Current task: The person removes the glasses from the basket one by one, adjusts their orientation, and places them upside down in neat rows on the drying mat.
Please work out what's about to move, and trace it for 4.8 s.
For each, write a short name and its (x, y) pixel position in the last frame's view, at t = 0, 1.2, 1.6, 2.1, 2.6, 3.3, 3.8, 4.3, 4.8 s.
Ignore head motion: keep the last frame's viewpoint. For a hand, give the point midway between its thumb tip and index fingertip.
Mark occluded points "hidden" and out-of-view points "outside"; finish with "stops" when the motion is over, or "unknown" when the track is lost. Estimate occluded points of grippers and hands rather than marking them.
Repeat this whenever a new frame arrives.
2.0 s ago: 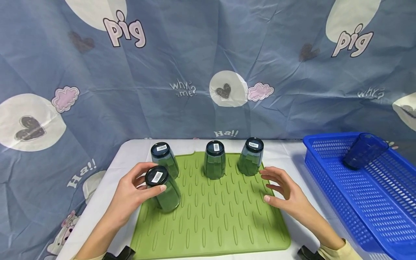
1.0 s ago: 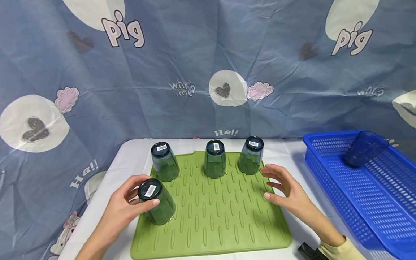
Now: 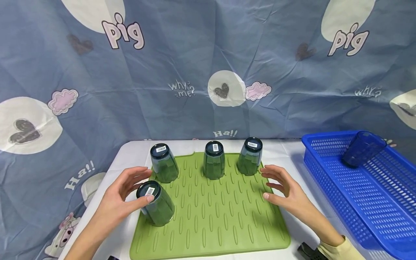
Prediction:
left hand: (145, 182) (188, 177) (202, 185) (211, 197) (218, 208) (220, 215) (217, 213) (216, 214) (218, 217)
right hand: (260, 180) (259, 180) (259, 181) (262, 181) (276, 185) (310, 180) (323, 158) (340, 143) (357, 135)

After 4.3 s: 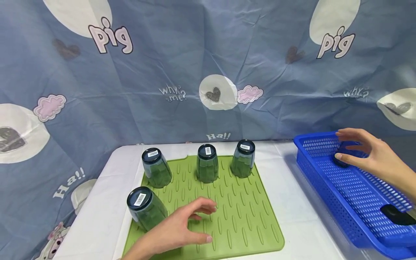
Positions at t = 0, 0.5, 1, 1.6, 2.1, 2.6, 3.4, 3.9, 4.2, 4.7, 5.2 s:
blue-tinted drinking glass: (352, 149) (352, 149) (352, 149) (352, 149) (353, 149) (352, 152) (350, 150) (352, 145) (354, 143) (353, 140) (338, 144)
left hand: (210, 221) (212, 224) (214, 228) (215, 229) (215, 230) (214, 230) (210, 223) (209, 222) (209, 221) (209, 218) (210, 214)
right hand: (331, 144) (347, 135) (357, 131) (356, 134) (357, 140) (356, 143) (354, 141) (355, 138) (359, 137) (362, 136) (347, 142)

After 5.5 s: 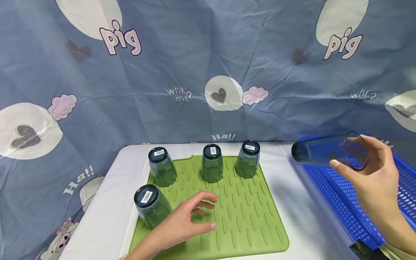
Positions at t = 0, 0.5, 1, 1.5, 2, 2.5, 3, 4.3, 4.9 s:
blue-tinted drinking glass: (329, 150) (306, 164) (291, 166) (290, 168) (282, 172) (273, 180) (258, 191) (244, 200) (240, 195)
left hand: (214, 211) (214, 209) (213, 205) (214, 200) (217, 199) (221, 201) (223, 203) (223, 205) (217, 198)
right hand: (341, 152) (319, 165) (305, 166) (306, 166) (298, 170) (289, 176) (274, 186) (259, 194) (256, 193)

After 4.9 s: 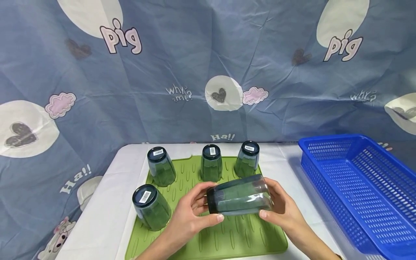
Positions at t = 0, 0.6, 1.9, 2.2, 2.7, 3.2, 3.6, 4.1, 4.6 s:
blue-tinted drinking glass: (239, 196) (231, 189) (220, 190) (213, 191) (210, 191) (210, 196) (212, 201) stops
left hand: (216, 199) (208, 193) (204, 187) (200, 186) (196, 183) (196, 182) (206, 191) (211, 193) (211, 193)
right hand: (255, 195) (261, 190) (265, 185) stops

